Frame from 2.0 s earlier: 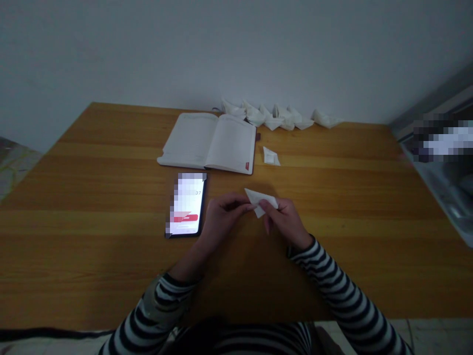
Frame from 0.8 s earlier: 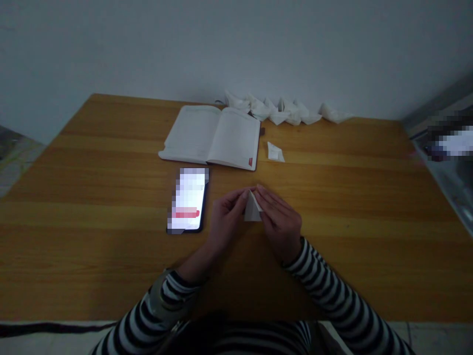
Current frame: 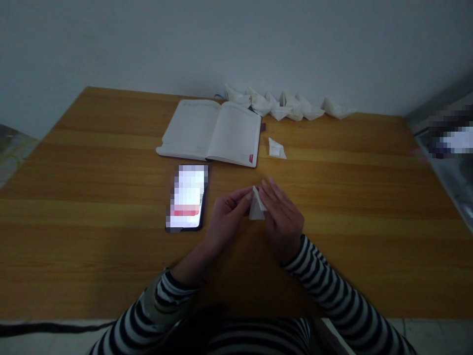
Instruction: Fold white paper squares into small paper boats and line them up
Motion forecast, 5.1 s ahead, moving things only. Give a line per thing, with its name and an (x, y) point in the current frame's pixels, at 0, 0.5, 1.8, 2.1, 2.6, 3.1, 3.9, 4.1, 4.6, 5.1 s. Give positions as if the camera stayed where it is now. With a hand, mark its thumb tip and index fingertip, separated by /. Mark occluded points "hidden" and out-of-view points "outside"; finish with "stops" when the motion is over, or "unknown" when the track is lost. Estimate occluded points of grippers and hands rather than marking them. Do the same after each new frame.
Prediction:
white folded paper: (256, 205) (257, 210) (255, 214) (252, 215) (258, 206) (259, 203) (257, 199) (255, 198) (253, 201) (265, 223)
left hand: (256, 195)/(262, 186) (259, 199)/(263, 195) (254, 194)/(259, 197) (253, 193)/(254, 202) (260, 206)/(268, 195) (265, 217)/(272, 191) (263, 213)/(268, 186) (265, 212)/(267, 184) (255, 201)/(250, 177) (265, 218)/(257, 183)
right hand: (267, 208)/(258, 189) (264, 211)/(256, 192) (265, 214)/(252, 198) (261, 217)/(251, 202) (269, 210)/(255, 196) (273, 212)/(258, 193) (267, 210)/(254, 190) (264, 211)/(255, 190) (269, 208)/(258, 186) (267, 195)/(257, 210)

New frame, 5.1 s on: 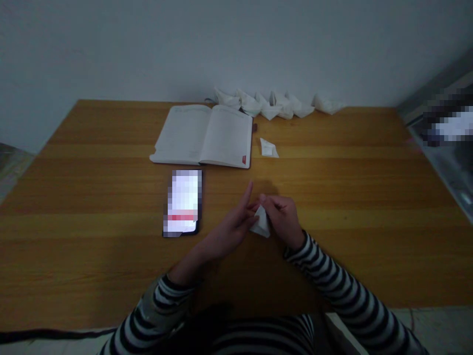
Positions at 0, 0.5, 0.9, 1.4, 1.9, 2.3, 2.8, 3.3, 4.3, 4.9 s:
white folded paper: (261, 223) (248, 202) (248, 206) (243, 215) (252, 199) (254, 197) (253, 200) (252, 196) (250, 193) (248, 193)
left hand: (260, 218)/(252, 184) (249, 202)/(242, 178) (249, 203)/(243, 181) (245, 196)/(245, 212) (245, 198)/(253, 191) (247, 209)/(254, 193) (243, 206)/(253, 206) (251, 202)/(244, 208) (252, 198)/(243, 183) (246, 195)/(246, 212)
right hand: (261, 195)/(252, 210) (253, 204)/(253, 212) (250, 207)/(246, 214) (245, 217)/(246, 225) (258, 198)/(257, 187) (261, 200)/(256, 191) (258, 205)/(259, 204) (255, 205)/(264, 210) (258, 194)/(262, 215) (262, 193)/(260, 215)

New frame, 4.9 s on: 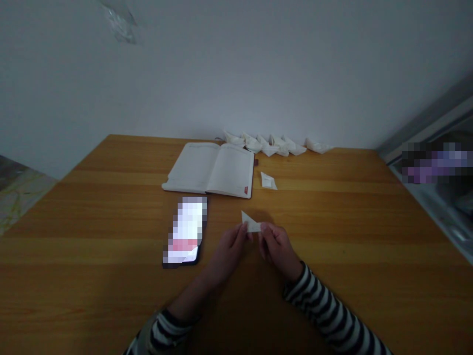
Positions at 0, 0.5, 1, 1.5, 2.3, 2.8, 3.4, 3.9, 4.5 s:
white folded paper: (251, 223) (252, 226) (256, 227) (254, 233) (248, 238) (251, 231) (254, 230) (253, 229) (257, 228)
left hand: (249, 225)/(248, 242) (249, 224)/(246, 247) (252, 233)/(254, 236) (253, 232)/(254, 233) (248, 223)/(248, 227) (246, 229)/(250, 235) (251, 227)/(256, 233) (249, 229)/(253, 232) (247, 235)/(257, 225)
right hand: (263, 224)/(262, 245) (256, 230)/(254, 222) (259, 227)/(255, 231) (258, 226)/(261, 237) (258, 232)/(257, 236) (263, 224)/(255, 222) (256, 231)/(256, 230) (258, 228)/(258, 228) (257, 230)/(260, 231)

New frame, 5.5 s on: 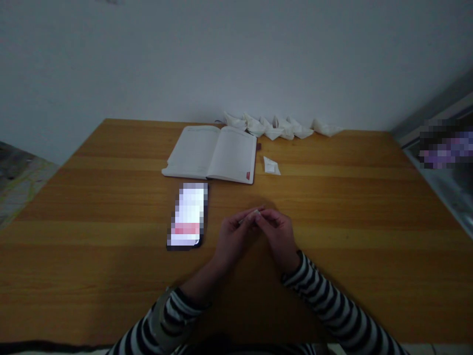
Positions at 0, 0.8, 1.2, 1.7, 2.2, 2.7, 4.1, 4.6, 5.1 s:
white folded paper: (255, 213) (249, 217) (251, 218) (264, 207) (257, 214) (264, 204) (252, 214) (255, 211) (256, 214)
left hand: (258, 214)/(263, 209) (256, 215)/(257, 202) (255, 218)/(244, 192) (245, 206)/(248, 196) (249, 212)/(253, 203) (252, 217)/(259, 210) (241, 203)/(239, 214) (250, 210)/(248, 198) (251, 214)/(249, 199)
right hand: (255, 216)/(253, 219) (257, 215)/(260, 218) (259, 212)/(258, 213) (275, 203)/(275, 214) (252, 221)/(250, 208) (268, 204)/(260, 209) (268, 205)/(272, 213) (266, 205)/(263, 197) (261, 209)/(260, 216)

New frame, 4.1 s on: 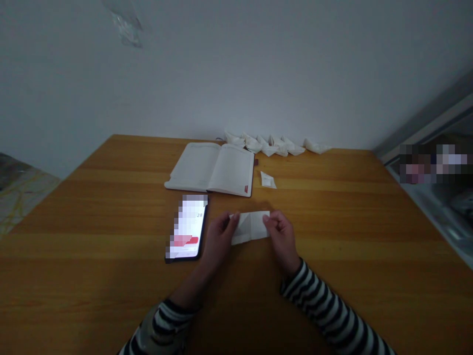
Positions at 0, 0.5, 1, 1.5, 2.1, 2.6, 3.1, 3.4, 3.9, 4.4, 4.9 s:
white folded paper: (251, 226) (253, 223) (254, 226) (252, 222) (250, 219) (249, 217) stops
left hand: (240, 215)/(238, 226) (248, 222)/(246, 210) (250, 226)/(247, 212) (246, 223)/(247, 219) (251, 229)/(250, 212) (250, 226)/(248, 211) (252, 229)/(248, 209) (252, 229)/(249, 209) (250, 226)/(250, 218) (246, 221)/(245, 219) (247, 221)/(246, 217)
right hand: (266, 217)/(269, 225) (264, 218)/(261, 210) (259, 221)/(258, 228) (256, 226)/(252, 213) (256, 235)/(253, 213) (256, 233)/(254, 210) (257, 231)/(255, 208) (258, 227)/(256, 207) (256, 226)/(257, 222) (258, 224)/(262, 225) (262, 220)/(266, 222)

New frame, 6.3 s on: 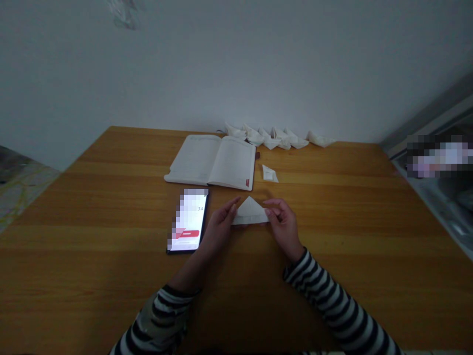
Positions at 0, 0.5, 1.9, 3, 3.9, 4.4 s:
white folded paper: (250, 212) (256, 208) (249, 211) (258, 219) (255, 215) (254, 218)
left hand: (241, 205)/(241, 198) (248, 213)/(244, 199) (251, 219)/(251, 207) (242, 223)/(253, 205) (247, 217)/(253, 213) (245, 217)/(248, 209)
right hand: (265, 208)/(266, 206) (272, 205)/(269, 206) (258, 217)/(257, 211) (270, 210)/(263, 212) (265, 209)/(260, 213) (255, 218)/(253, 220)

